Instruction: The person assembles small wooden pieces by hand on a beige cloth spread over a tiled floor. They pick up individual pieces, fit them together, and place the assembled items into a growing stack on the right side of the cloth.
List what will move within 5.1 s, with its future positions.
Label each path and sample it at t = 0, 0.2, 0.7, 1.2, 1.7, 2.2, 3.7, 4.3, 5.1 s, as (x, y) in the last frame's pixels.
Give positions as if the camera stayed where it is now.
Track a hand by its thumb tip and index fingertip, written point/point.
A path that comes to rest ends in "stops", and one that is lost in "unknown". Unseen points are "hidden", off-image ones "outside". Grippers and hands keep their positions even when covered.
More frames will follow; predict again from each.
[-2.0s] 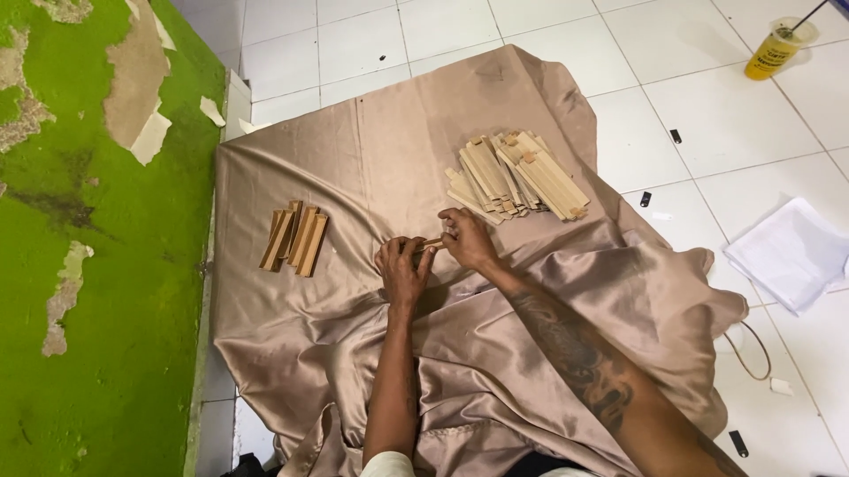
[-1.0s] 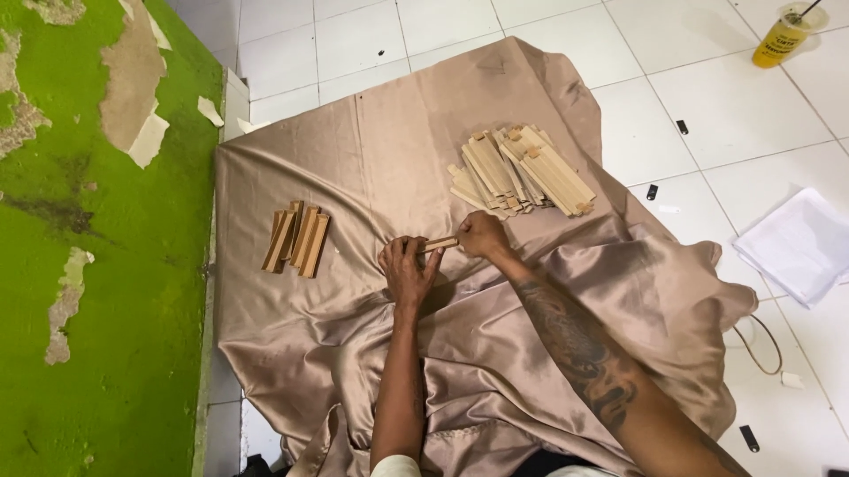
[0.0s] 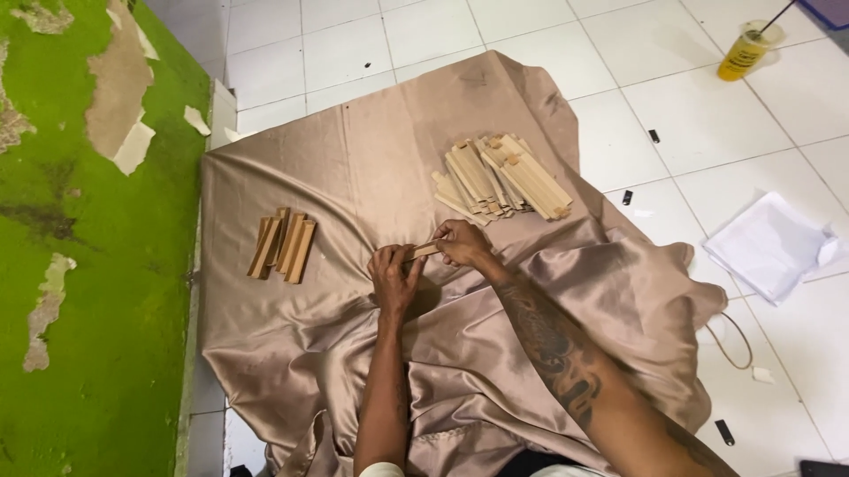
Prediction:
folded brown cardboard strip: (419, 252) (423, 248) (414, 250) (313, 230) (305, 247) stops
tan creased cardboard blank with tabs: hidden hidden hidden hidden hidden hidden (532, 181) (484, 179) (389, 250)
left hand: (425, 258)/(414, 247) (419, 255)/(413, 245) (400, 261)/(389, 248) (312, 261)/(302, 258) (334, 265)/(302, 260) (369, 260)/(356, 253) (369, 258)/(358, 252) (366, 253)/(359, 249) (386, 254)/(374, 240)
right hand: (437, 245)/(436, 238) (440, 250)/(434, 237) (442, 247)/(435, 229) (442, 245)/(441, 226) (444, 245)/(441, 228) (474, 203)/(485, 170) (505, 198)/(509, 195) (471, 190)/(468, 187) (421, 276)/(412, 242)

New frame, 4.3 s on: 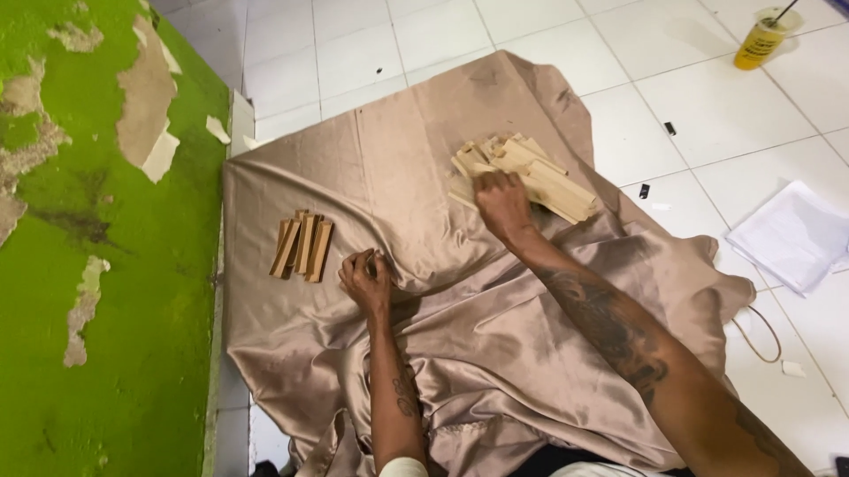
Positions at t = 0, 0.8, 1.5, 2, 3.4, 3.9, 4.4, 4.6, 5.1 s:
tan creased cardboard blank with tabs: (494, 179) (402, 251) (412, 240) (411, 250) (422, 270) (419, 261) (410, 241) (421, 242) (418, 249)
left hand: (380, 256)/(373, 252) (399, 255)/(388, 242) (405, 243)/(405, 239) (411, 241)/(410, 248) (411, 249)/(416, 258) (414, 254)/(412, 249) (409, 246)/(378, 234) (413, 261)/(410, 248) (406, 254)/(410, 253)
right hand: (481, 191)/(479, 187) (433, 276)/(425, 243) (424, 240)/(422, 245) (421, 247)/(423, 245) (420, 239)/(429, 248) (422, 246)/(427, 236) (428, 237)/(424, 235) (434, 228)/(427, 230) (436, 248)/(429, 242)

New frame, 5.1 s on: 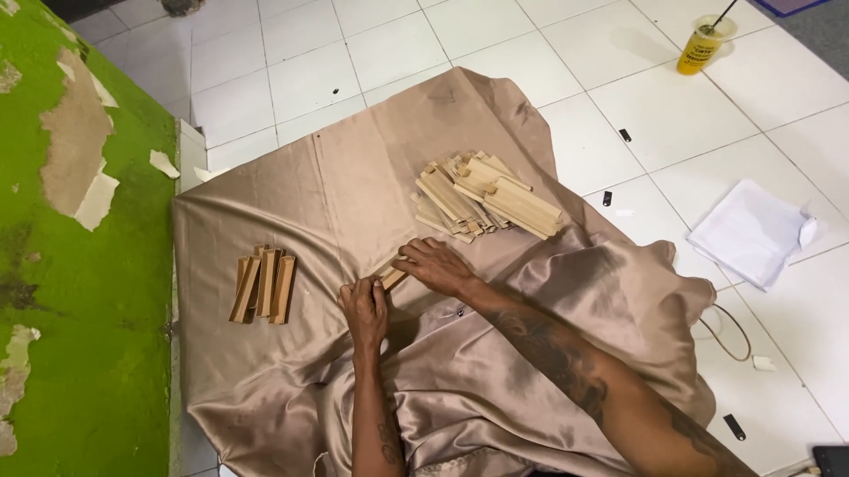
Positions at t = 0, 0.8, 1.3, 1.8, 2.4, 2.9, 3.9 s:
left hand: (378, 283)/(382, 281) (377, 286)/(376, 287) (373, 289)/(370, 290) (384, 287)/(381, 283) (388, 290)/(402, 281) (384, 292)/(380, 296) (375, 287)/(371, 287)
right hand: (408, 273)/(401, 268) (410, 268)/(415, 264) (418, 261)/(419, 259) (412, 266)/(408, 270) (419, 275)/(407, 259) (406, 273)/(408, 267) (407, 273)/(397, 267)

